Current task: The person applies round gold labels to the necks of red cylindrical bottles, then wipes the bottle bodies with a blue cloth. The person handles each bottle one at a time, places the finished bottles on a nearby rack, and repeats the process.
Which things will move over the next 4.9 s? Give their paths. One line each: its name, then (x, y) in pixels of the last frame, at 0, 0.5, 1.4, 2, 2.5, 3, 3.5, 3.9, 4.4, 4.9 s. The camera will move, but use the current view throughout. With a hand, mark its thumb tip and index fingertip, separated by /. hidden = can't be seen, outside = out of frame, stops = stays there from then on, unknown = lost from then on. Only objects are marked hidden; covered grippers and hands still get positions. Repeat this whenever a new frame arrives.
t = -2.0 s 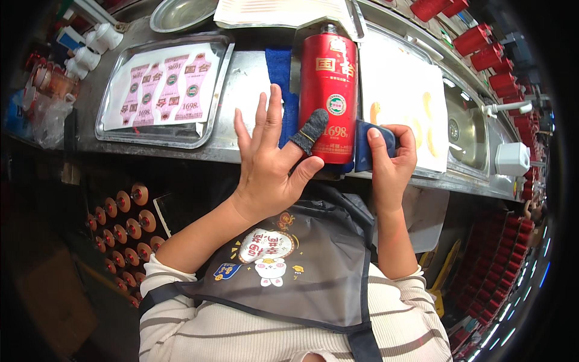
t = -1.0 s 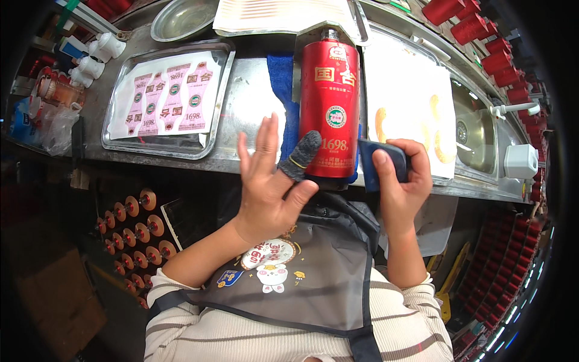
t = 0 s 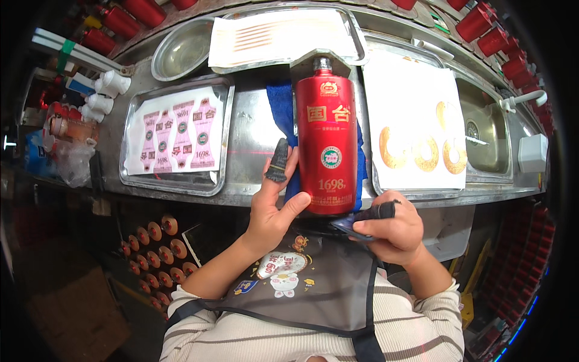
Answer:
dark blue scraper: (353, 225) (383, 137) (335, 143) (364, 207) (384, 172) (406, 148) (430, 76) (414, 160) (385, 231) (384, 230)
thin gold strip label: hidden hidden hidden hidden hidden (228, 31) (355, 13) (328, 204) (328, 196) (330, 198)
left hand: (309, 197)/(294, 153) (312, 138)/(306, 121) (306, 215)/(304, 188) (308, 192)/(302, 154) (207, 41)/(195, 45) (211, 29)/(207, 24) outside (283, 199)/(270, 168) (290, 195)/(274, 160) (293, 195)/(282, 166)
right hand: (355, 225)/(357, 218) (377, 119)/(386, 117) (344, 160)/(343, 155) (365, 192)/(376, 191) (387, 162)/(392, 157) (402, 121)/(400, 119) (382, 42)/(383, 47) (374, 201)/(378, 202) (368, 189)/(372, 195) (367, 191)/(370, 196)

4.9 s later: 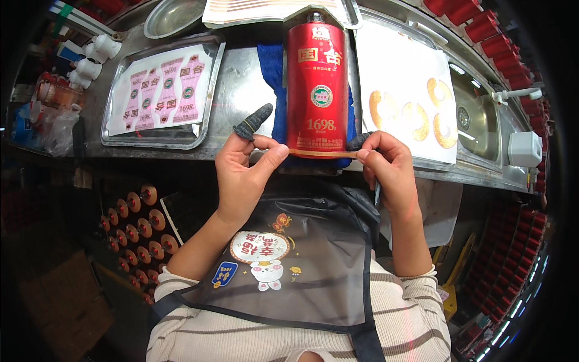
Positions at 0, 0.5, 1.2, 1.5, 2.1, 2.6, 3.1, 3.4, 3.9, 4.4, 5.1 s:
dark blue scraper: (377, 193) (375, 192) (370, 192) (368, 193) (365, 195) (363, 197) (357, 200) (361, 197) (364, 195) stops
thin gold strip label: (321, 154) (321, 154) (319, 155) (319, 154) (320, 157) (321, 158) (326, 158) (317, 159) (333, 157) (331, 155) (329, 151)
left hand: (283, 149)/(272, 119) (284, 149)/(273, 119) (283, 135)/(275, 100) (306, 148)/(286, 101) (311, 157)/(286, 102) (313, 157)/(288, 105) (316, 157)/(290, 104) (320, 169)/(290, 109) (329, 167)/(304, 123) (303, 149)/(299, 117) (303, 187)/(284, 185)
right hand: (360, 151)/(363, 156) (358, 150)/(362, 155) (362, 138)/(351, 143) (330, 150)/(350, 144) (331, 154)/(349, 145) (343, 147)/(350, 142) (338, 152)/(349, 143) (348, 150)/(351, 143) (348, 153)/(358, 140) (352, 152)/(361, 137) (351, 150)/(361, 137)

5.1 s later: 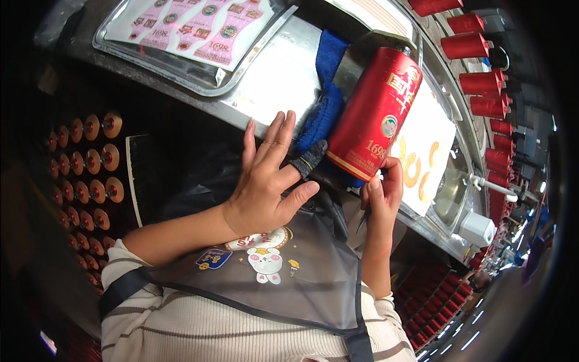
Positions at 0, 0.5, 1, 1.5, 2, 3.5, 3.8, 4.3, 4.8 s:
red bottle with gold lettering: (375, 113) (375, 113) (376, 105) (365, 106) (366, 107) (365, 103) (363, 107) (370, 107) (367, 109)
thin gold strip label: (349, 167) (345, 165) (339, 166) (333, 167) (345, 171) (352, 175) (339, 170) (337, 168) (341, 171)
left hand: (314, 191)/(287, 178) (323, 195)/(302, 178) (342, 191)/(338, 183) (332, 173)/(360, 121) (310, 185)/(328, 163) (339, 174)/(359, 151) (303, 169)/(325, 136) (330, 178)/(348, 172) (302, 175)/(315, 141)
right hand: (371, 176)/(376, 166) (361, 169)/(368, 164) (365, 171)/(363, 162) (356, 181)/(357, 178) (366, 179)/(369, 183) (364, 176)/(363, 180) stops

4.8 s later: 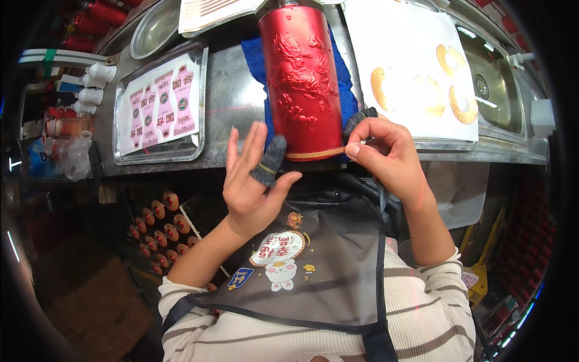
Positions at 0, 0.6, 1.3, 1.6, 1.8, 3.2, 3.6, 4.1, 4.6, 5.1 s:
red bottle with gold lettering: (300, 81) (300, 76) (304, 79) (304, 79) (304, 79) (294, 80) (292, 79) (294, 81) (302, 75) (313, 73)
dark blue scraper: (381, 194) (381, 189) hidden hidden hidden (344, 199) (351, 188) (359, 175) (345, 194) (399, 157)
thin gold strip label: (317, 154) (320, 153) (325, 152) (318, 154) (315, 155) (296, 151) (317, 146) (306, 150) (310, 144) (324, 141)
left hand: (294, 174)/(278, 143) (324, 150)/(334, 131) (298, 180)/(286, 151) (290, 181)/(282, 155) (287, 184)/(280, 160) (299, 173)/(307, 150) (299, 157)/(301, 122) (307, 152)/(263, 104) (310, 147)/(272, 100) (190, 45)/(212, 45)
right hand: (347, 148)/(352, 150) (350, 142)/(353, 143) (303, 154)/(346, 119) (299, 161)/(342, 119) (293, 157)/(337, 113) (334, 146)/(334, 120) (357, 164)/(353, 146) (343, 171)/(341, 156) (337, 182)/(327, 171) (369, 150)/(383, 114)

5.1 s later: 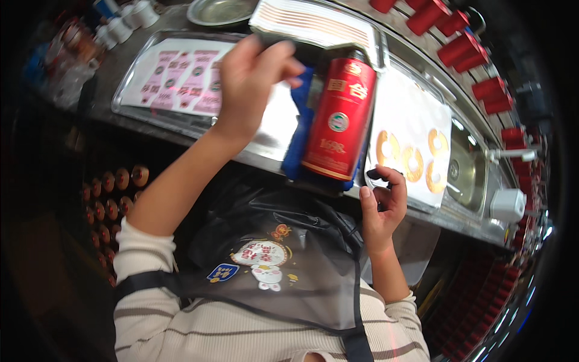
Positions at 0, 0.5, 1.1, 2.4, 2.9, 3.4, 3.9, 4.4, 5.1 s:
red bottle with gold lettering: (340, 118) (352, 126) (127, 285) hidden hidden hidden hidden hidden hidden
dark blue scraper: (381, 201) hidden hidden (375, 154) (380, 123) (429, 150) (434, 134) (447, 141) (452, 110)
thin gold strip label: (326, 172) (355, 182) hidden hidden hidden hidden hidden hidden hidden
plain red bottle: hidden hidden hidden outside outside (255, 67) (254, 78) (263, 89) (287, 54)
gold ring label: (438, 143) (438, 143) (438, 143) (438, 143) (438, 143) (438, 143) (433, 98) (445, 115) (442, 59)
left hand: (284, 47)/(291, 57) (340, 42)/(332, 48) (126, 284)/(118, 295) outside outside (264, 77)/(221, 32) (254, 123)/(216, 46) (289, 127)/(226, 80) (313, 98)/(266, 27)
right hand: (359, 189)/(378, 166) (338, 191)/(373, 133) (234, 224)/(190, 172) (356, 152)/(358, 118) (360, 120)/(357, 97) (433, 123)/(437, 119) (433, 109)/(435, 111) (446, 120)/(446, 123) (447, 82)/(441, 80)

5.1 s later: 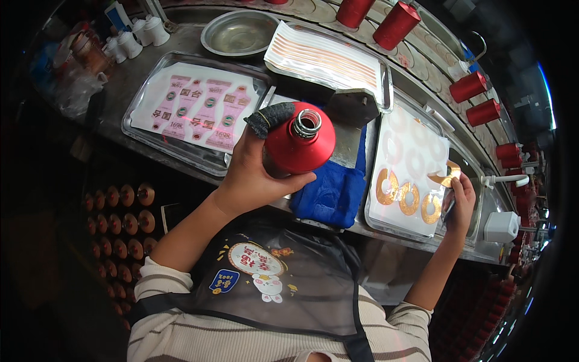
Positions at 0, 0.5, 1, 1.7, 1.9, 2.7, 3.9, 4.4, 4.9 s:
dark blue scraper: (447, 205) (389, 234) hidden hidden hidden hidden hidden hidden hidden
plain red bottle: (297, 141) (291, 131) (291, 131) (293, 144) (294, 148) (292, 148) (290, 149) (294, 147) (289, 139)
gold ring label: (447, 175) (369, 173) (317, 136) (312, 148) (312, 152) (308, 150) (302, 150) (304, 146) (298, 133)
left hand: (306, 179)/(287, 111) (331, 198)/(338, 194) (284, 159)/(268, 131) (291, 166)/(277, 113) (290, 170)/(276, 117) (287, 162)/(276, 116) (288, 198)/(254, 134) (267, 166)/(266, 135) (304, 189)/(296, 175)
right hand: (456, 178)/(452, 173) (384, 173)/(383, 154) (338, 139)/(344, 99) (316, 160)/(346, 102) (316, 168)/(347, 103) (322, 155)/(343, 101) (312, 167)/(336, 105) (309, 164)/(337, 102) (313, 143)/(328, 92)

